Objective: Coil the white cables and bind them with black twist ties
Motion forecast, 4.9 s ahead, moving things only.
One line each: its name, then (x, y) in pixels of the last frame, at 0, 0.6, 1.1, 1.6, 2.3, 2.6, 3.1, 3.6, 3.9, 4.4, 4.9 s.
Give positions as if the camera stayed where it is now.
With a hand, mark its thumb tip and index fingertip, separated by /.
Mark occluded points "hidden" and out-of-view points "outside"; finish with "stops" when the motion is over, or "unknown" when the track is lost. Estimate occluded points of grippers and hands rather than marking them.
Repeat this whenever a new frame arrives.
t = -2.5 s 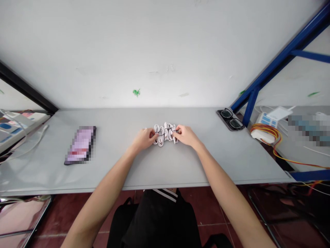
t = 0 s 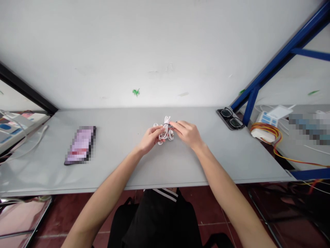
left hand: (166, 128)/(169, 132) (170, 134)/(168, 128) (169, 132)/(169, 131) (169, 134)/(170, 128) (166, 132)/(167, 128) (169, 132)/(169, 131) (168, 132)/(167, 128) (168, 131)/(169, 132) (166, 128)/(167, 129) (166, 129)/(167, 130) (168, 130)/(169, 131)
right hand: (173, 126)/(168, 125) (174, 120)/(169, 128) (171, 127)/(171, 126) (172, 128)/(172, 131) (172, 124)/(173, 131) (171, 127)/(172, 131) (173, 122)/(173, 134) (172, 125)/(173, 130) stops

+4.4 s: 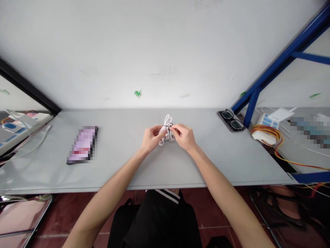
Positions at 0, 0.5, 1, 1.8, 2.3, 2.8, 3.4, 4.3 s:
black twist tie: (168, 125) (169, 128) (168, 128) (168, 128) (169, 128) (186, 112) (184, 117) (185, 117)
left hand: (167, 130)/(168, 131) (169, 131)/(170, 132) (167, 130)/(167, 133) (168, 131)/(167, 130) (167, 130)/(168, 132) (170, 135)/(171, 133) (166, 131)/(166, 130) (172, 137)/(174, 130)
right hand: (171, 128)/(170, 133) (171, 128)/(171, 133) (171, 130)/(170, 133) (173, 126)/(173, 132) (172, 128)/(179, 137) (191, 114)/(189, 122) (187, 121)/(185, 123) (166, 127)/(167, 130)

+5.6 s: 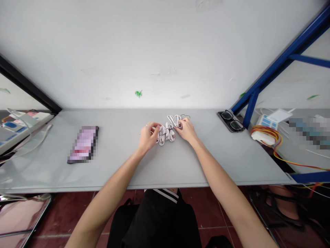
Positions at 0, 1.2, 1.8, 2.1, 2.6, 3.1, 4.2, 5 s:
coiled white cable: (172, 135) (170, 130) (164, 125) (163, 124) (168, 126) stops
coiled white cable: (168, 131) (161, 128) hidden hidden hidden hidden hidden hidden
coiled white cable: (157, 134) hidden (150, 129) stops
black twist tie: hidden (172, 129) (165, 124) (164, 124) (168, 128) stops
left hand: (159, 127)/(161, 128) (160, 140)/(164, 135) (165, 130)/(167, 128) (166, 130)/(165, 126) (168, 133)/(169, 129) stops
right hand: (176, 128)/(176, 127) (172, 135)/(171, 127) (166, 134)/(168, 126) (168, 129)/(167, 126) (170, 130)/(172, 135) (170, 126)/(171, 132) (171, 129)/(172, 134) (173, 127)/(173, 131)

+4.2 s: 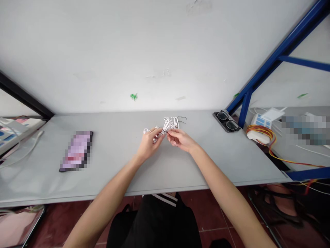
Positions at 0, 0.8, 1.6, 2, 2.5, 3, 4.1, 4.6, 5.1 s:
coiled white cable: (164, 128) (165, 129) (164, 131) (166, 133) (165, 138) (168, 131) (161, 132) (159, 128) (166, 125)
black twist tie: (165, 131) (166, 131) (167, 131) (171, 127) (172, 127) (172, 127) (186, 126) stops
left hand: (164, 136)/(166, 134) (164, 136)/(166, 132) (164, 138)/(165, 136) (165, 139)/(166, 138) (164, 142)/(161, 148) (163, 138)/(167, 133) (163, 133)/(162, 139) (156, 128)/(161, 128) (161, 132)/(167, 130)
right hand: (167, 132)/(169, 137) (170, 130)/(170, 134) (171, 133)/(169, 137) (173, 126)/(172, 130) (169, 132)/(167, 138) (174, 124)/(173, 127) (188, 121)/(189, 120) (160, 137)/(156, 129) (164, 130)/(161, 127)

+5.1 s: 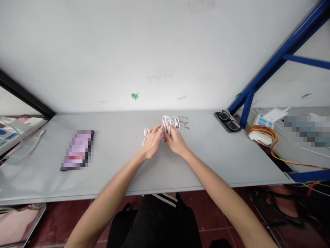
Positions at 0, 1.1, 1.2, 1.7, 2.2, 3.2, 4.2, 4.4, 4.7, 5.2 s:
coiled white cable: hidden (156, 138) (157, 137) (160, 132) (163, 131) (164, 130) (166, 132) (166, 131) (164, 132) (161, 129)
left hand: (162, 132)/(168, 129) (158, 141)/(156, 136) (158, 141)/(155, 136) (159, 137)/(158, 137) (166, 138)/(162, 135) (166, 134)/(166, 133) (163, 135)/(164, 132) (165, 136)/(165, 133) (166, 135)/(166, 138) (163, 135)/(163, 134)
right hand: (164, 130)/(161, 126) (165, 132)/(165, 130) (164, 132)/(164, 129) (163, 130)/(164, 135) (167, 130)/(168, 136) (168, 131)/(169, 136) (167, 134)/(168, 136) (167, 134)/(169, 136) (167, 131)/(168, 135) (168, 132)/(166, 135)

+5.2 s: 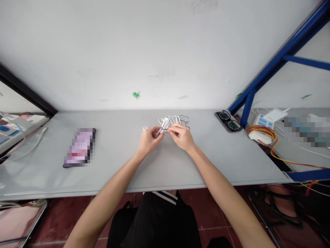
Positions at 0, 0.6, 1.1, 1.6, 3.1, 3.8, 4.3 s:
coiled white cable: (162, 127) (161, 127) (163, 131) (161, 126) (157, 125) (155, 122) (155, 122)
coiled white cable: hidden hidden hidden hidden (152, 139) (159, 131) (163, 132)
black twist tie: (163, 129) (163, 130) (185, 116) (184, 122) stops
black twist tie: hidden hidden hidden hidden (155, 137) (160, 132) (165, 130)
left hand: (164, 133)/(164, 132) (163, 133)/(164, 132) (161, 136)/(163, 134) (162, 132)/(162, 132) (156, 139)/(153, 136) (159, 134)/(157, 131) (164, 133)/(163, 130)
right hand: (169, 131)/(167, 134) (170, 131)/(168, 136) (187, 118)/(185, 120) (180, 124)/(181, 126) (162, 134)/(160, 135) (162, 130)/(163, 137) (169, 129)/(169, 134)

